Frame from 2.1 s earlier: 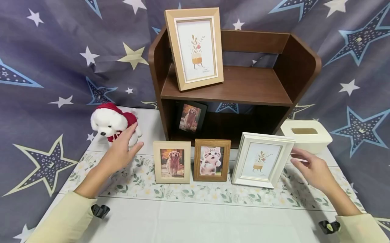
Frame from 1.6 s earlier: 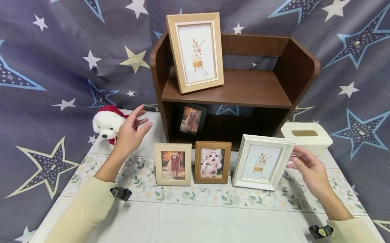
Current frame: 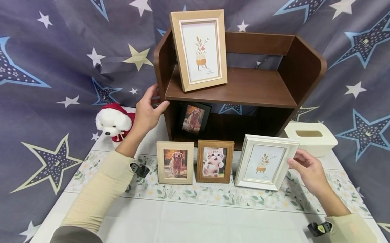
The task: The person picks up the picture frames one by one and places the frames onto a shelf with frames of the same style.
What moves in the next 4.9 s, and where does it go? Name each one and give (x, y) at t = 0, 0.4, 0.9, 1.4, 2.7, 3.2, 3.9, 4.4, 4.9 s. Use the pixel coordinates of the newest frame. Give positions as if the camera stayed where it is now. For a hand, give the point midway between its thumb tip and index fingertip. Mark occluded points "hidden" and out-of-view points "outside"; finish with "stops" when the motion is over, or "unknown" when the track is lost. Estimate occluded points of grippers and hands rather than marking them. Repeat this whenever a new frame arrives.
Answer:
large white picture frame with plant print: (265, 163) (269, 159) (272, 153) (277, 146) (282, 129) (288, 116) (292, 98) (291, 87) (290, 75)
right hand: (282, 155) (287, 151) (292, 145) (298, 138) (307, 120) (315, 106) (324, 88) (325, 76) (321, 64)

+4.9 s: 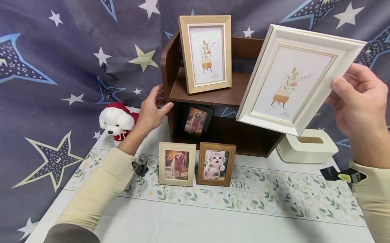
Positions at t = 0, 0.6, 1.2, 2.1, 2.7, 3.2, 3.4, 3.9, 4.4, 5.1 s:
large white picture frame with plant print: (295, 81) (288, 71) (281, 67) (280, 61) (278, 60) stops
right hand: (326, 71) (318, 62) (310, 61) (302, 56) (297, 54) (295, 53) (295, 53) (295, 53) (296, 54) (295, 66)

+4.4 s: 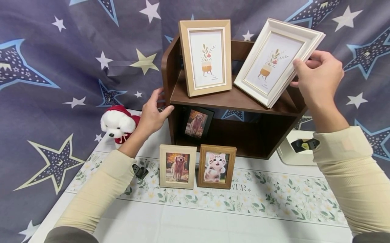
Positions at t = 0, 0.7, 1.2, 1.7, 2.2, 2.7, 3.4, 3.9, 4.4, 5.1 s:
right hand: (294, 57) (294, 69) (290, 84) (282, 98) (275, 107) (264, 119) (248, 131) (242, 137) (234, 144) (228, 152)

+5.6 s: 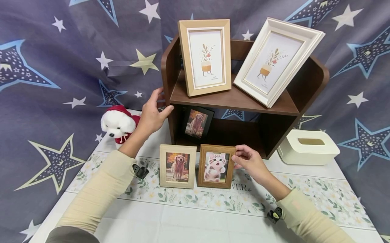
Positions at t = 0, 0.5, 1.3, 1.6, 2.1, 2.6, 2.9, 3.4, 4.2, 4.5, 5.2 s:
brown wooden frame with kitten photo: (216, 167) (216, 167) (216, 162) (218, 157) (222, 147) (224, 140) (225, 136) (227, 132) (229, 130) (228, 129) (225, 129)
right hand: (228, 153) (228, 153) (228, 150) (231, 146) (237, 138) (238, 132) (240, 129) (241, 125) (241, 123) (240, 122) (237, 122)

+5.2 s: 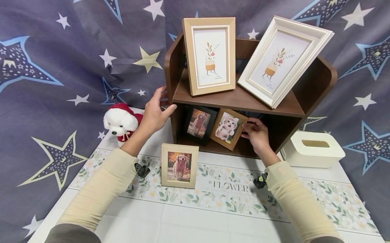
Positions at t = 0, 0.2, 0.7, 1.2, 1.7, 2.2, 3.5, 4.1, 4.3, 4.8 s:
right hand: (240, 123) (239, 122) (239, 122) (238, 122) (239, 122) (242, 124) (231, 136) (221, 141) (218, 142) (209, 146)

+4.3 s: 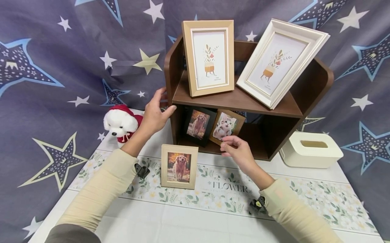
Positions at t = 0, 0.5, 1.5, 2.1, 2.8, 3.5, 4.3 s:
beige frame with golden retriever photo: (179, 167) (179, 167) (179, 167) (179, 167) (179, 167) (188, 162) (202, 156)
right hand: (218, 142) (209, 146) (195, 152) (193, 153) (191, 154) (201, 151) (216, 145)

